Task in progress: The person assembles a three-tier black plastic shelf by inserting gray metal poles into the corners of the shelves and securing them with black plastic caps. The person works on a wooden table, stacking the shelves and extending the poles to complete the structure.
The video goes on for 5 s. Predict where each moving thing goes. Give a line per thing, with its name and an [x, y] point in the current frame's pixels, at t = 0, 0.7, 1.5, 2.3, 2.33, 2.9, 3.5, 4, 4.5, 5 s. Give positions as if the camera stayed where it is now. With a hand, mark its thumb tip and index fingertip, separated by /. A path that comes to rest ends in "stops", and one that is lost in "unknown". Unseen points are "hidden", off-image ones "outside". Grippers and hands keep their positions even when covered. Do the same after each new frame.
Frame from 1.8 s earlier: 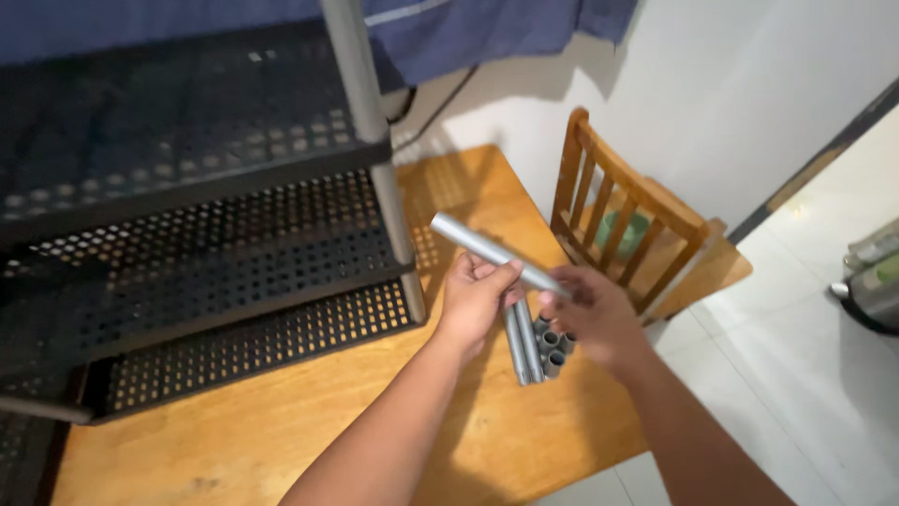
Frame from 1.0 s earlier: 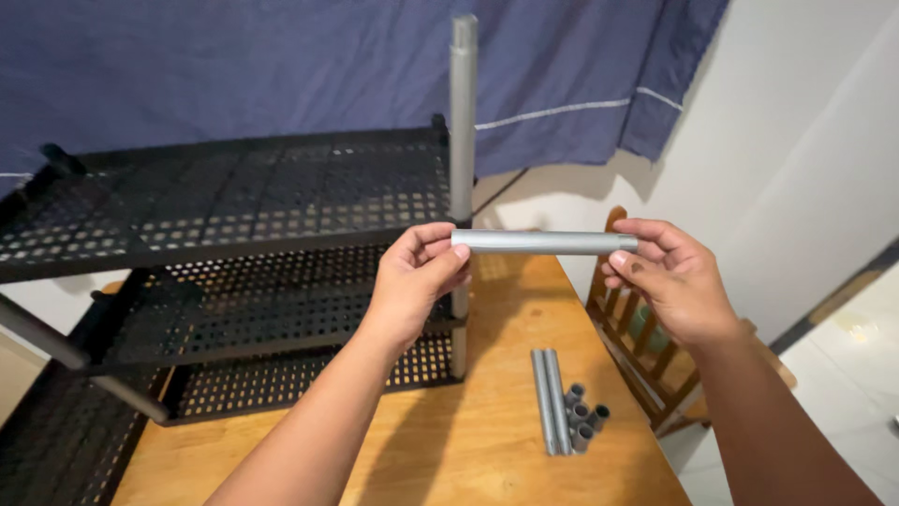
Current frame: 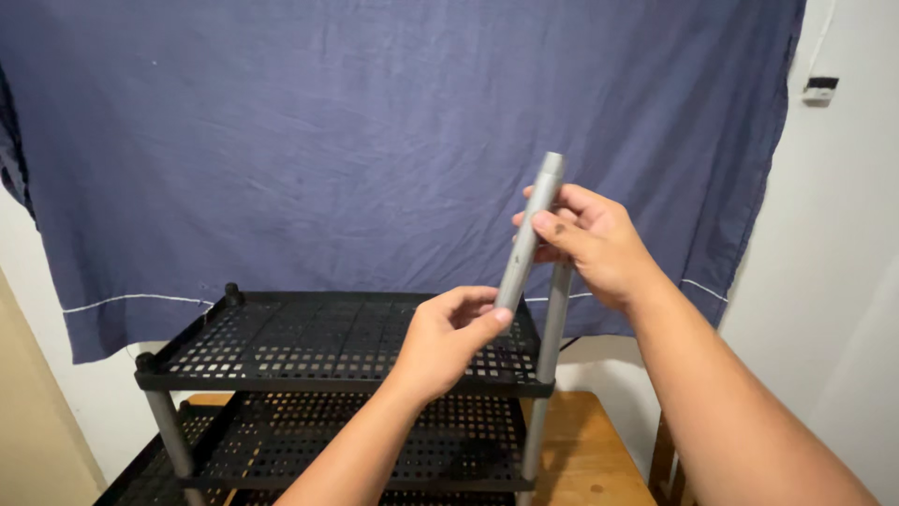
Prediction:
gray tube pole: [528, 236] [510, 205] [530, 216] [516, 240] stops
left hand: [503, 314]/[502, 298] [509, 272]/[508, 255] [537, 258]/[525, 248] [523, 273]/[511, 266] [524, 273]/[511, 266] [531, 269]/[508, 264] [530, 266]/[514, 257] [533, 262]/[511, 256] [527, 262]/[515, 253] [533, 258]/[509, 252]
right hand: [539, 214]/[526, 195] [512, 202]/[508, 179] [533, 217]/[526, 208] [518, 240]/[512, 231] [517, 240]/[512, 231] [514, 240]/[519, 231] [516, 229]/[523, 218] [518, 222]/[513, 206] [516, 220]/[525, 210] [519, 213]/[517, 196]

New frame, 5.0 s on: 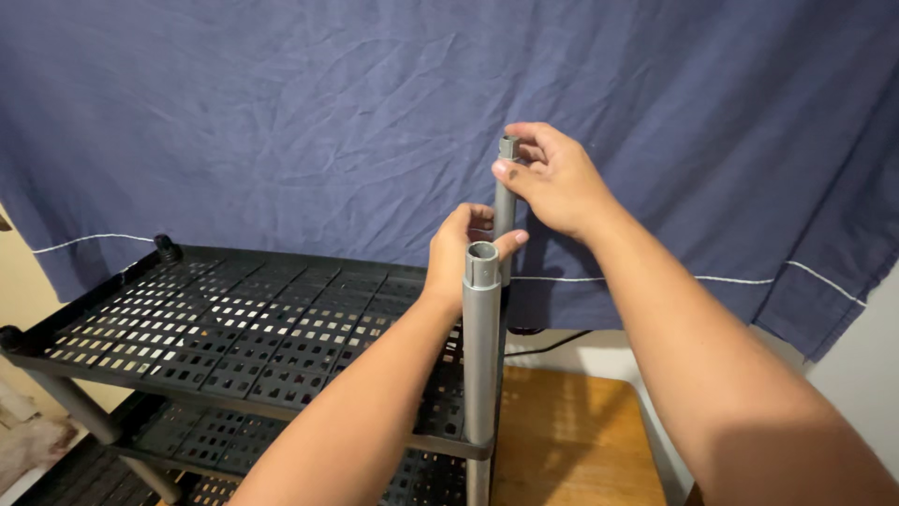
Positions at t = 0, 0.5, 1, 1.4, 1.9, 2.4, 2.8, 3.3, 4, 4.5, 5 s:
left hand: [522, 238]/[492, 223] [517, 241]/[498, 222] [520, 238]/[503, 222] [525, 244]/[497, 235] [513, 237]/[510, 228] [525, 245]/[497, 234] [513, 242]/[513, 232] [519, 241]/[496, 225] [506, 242]/[507, 227] [525, 242]/[495, 231] [514, 241]/[511, 230]
right hand: [498, 164]/[504, 133] [496, 173]/[509, 155] [485, 164]/[514, 156] [491, 100]/[498, 143] [503, 94]/[502, 142] [468, 104]/[488, 133] [499, 87]/[506, 138] [474, 105]/[477, 127] [497, 88]/[502, 143] [483, 104]/[484, 139] [493, 92]/[500, 146]

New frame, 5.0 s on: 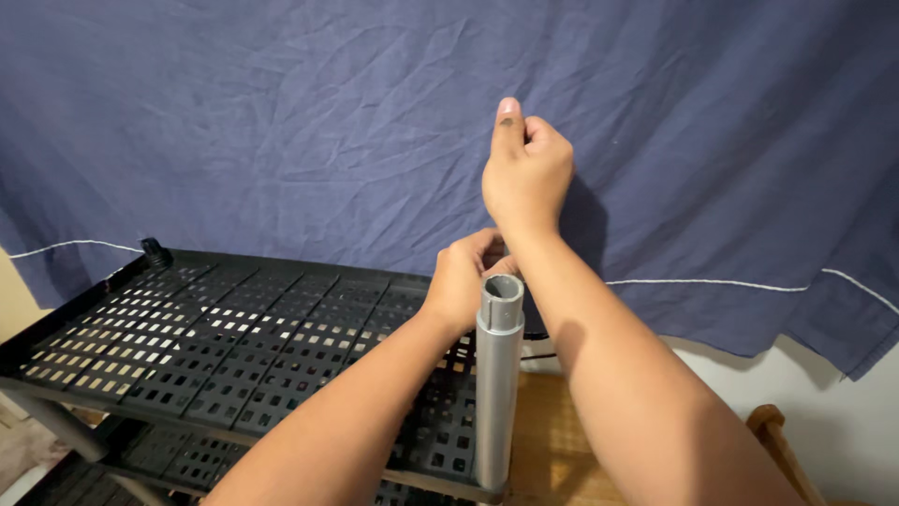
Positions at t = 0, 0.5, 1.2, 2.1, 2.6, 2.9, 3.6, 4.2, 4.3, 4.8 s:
left hand: [527, 256]/[523, 244] [535, 256]/[507, 239] [522, 254]/[522, 239] [522, 256]/[525, 246] [536, 258]/[508, 251] [528, 258]/[513, 247] [460, 280]/[438, 246] [378, 491]/[369, 455] stops
right hand: [507, 100]/[513, 157] [497, 113]/[497, 138] [508, 102]/[514, 159] [493, 127]/[509, 171] [476, 148]/[489, 156] [500, 122]/[505, 150] [535, 207]/[540, 198] [495, 437]/[486, 422] [479, 457]/[475, 435] [469, 464]/[478, 439]

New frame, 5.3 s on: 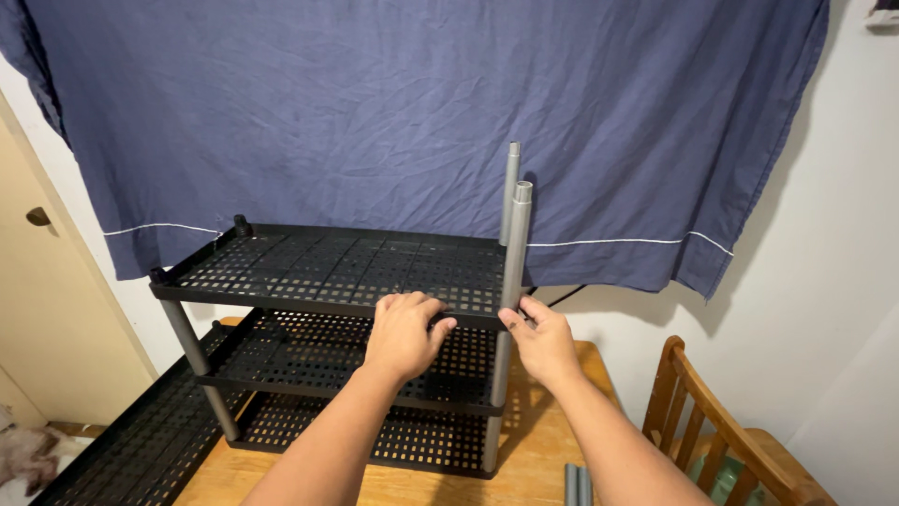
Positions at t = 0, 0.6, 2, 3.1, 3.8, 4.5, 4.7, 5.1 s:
gray tube pole: [570, 488] [570, 488] [570, 488] [528, 500] [575, 460] [552, 445] [540, 439] [508, 424]
left hand: [452, 321]/[443, 313] [499, 353]/[488, 316] [551, 503]/[537, 480] outside [516, 455]/[510, 442] [470, 441]/[474, 431] [460, 439]/[461, 421] [430, 436]/[425, 409]
right hand: [503, 311]/[503, 304] [535, 328]/[538, 306] [626, 495]/[621, 481] outside/[623, 505] [641, 482]/[634, 461] [621, 449]/[613, 425] [606, 444]/[599, 419] [569, 425]/[566, 397]

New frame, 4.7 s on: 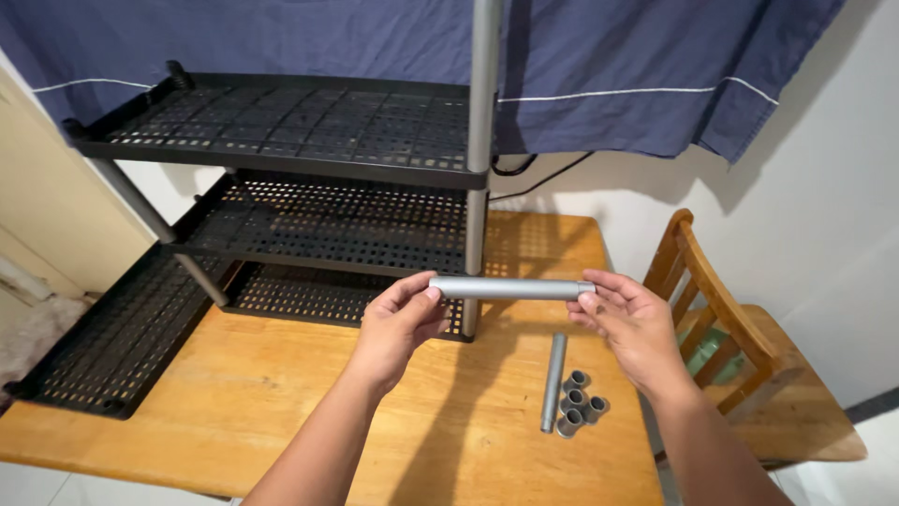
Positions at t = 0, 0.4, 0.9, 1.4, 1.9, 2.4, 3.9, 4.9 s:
gray tube pole: [513, 288] [477, 273] [414, 269] [287, 266] [120, 252] [15, 199] [37, 60] [13, 61]
left hand: [431, 292]/[436, 277] [398, 288]/[396, 265] [393, 342]/[395, 328] [296, 332]/[307, 317] [140, 320]/[162, 303] [59, 257]/[68, 239] [75, 110]/[76, 95] [54, 84]/[34, 82]
right hand: [588, 296]/[585, 273] [549, 277]/[548, 250] [444, 214]/[431, 193] [292, 245]/[279, 229] [124, 234]/[121, 216] [19, 197]/[29, 179] [42, 69]/[48, 53] outside/[9, 16]

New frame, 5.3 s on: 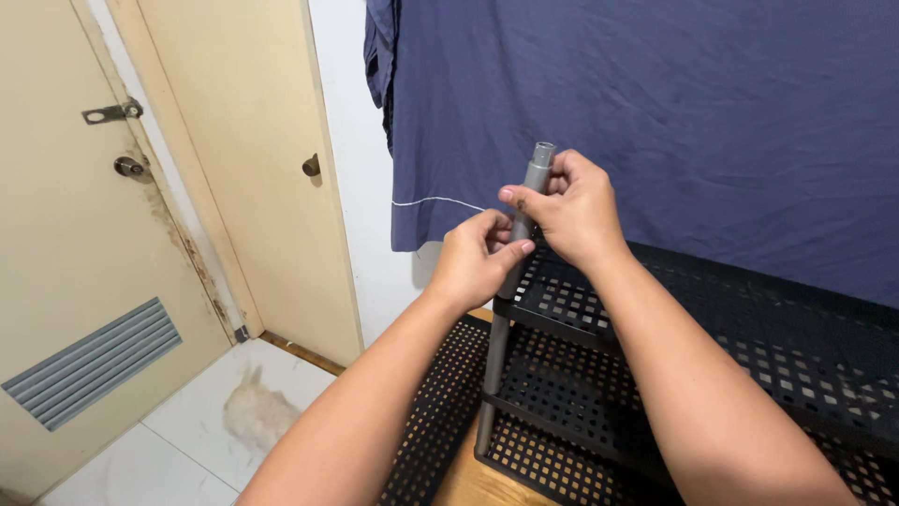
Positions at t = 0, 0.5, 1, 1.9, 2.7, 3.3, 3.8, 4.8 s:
gray tube pole: [525, 219] [520, 208] [505, 215] [514, 211] [513, 229] stops
left hand: [530, 245]/[517, 238] [548, 232]/[530, 215] [546, 219]/[542, 218] [552, 220]/[536, 226] [522, 260]/[515, 243] [517, 260]/[517, 239] [521, 258]/[516, 243] [524, 242]/[522, 230]
right hand: [508, 191]/[530, 179] [498, 105]/[505, 130] [512, 91]/[514, 150] [506, 82]/[513, 131] [486, 134]/[502, 167] [499, 137]/[507, 166] [507, 196]/[512, 179] [499, 201]/[518, 195]

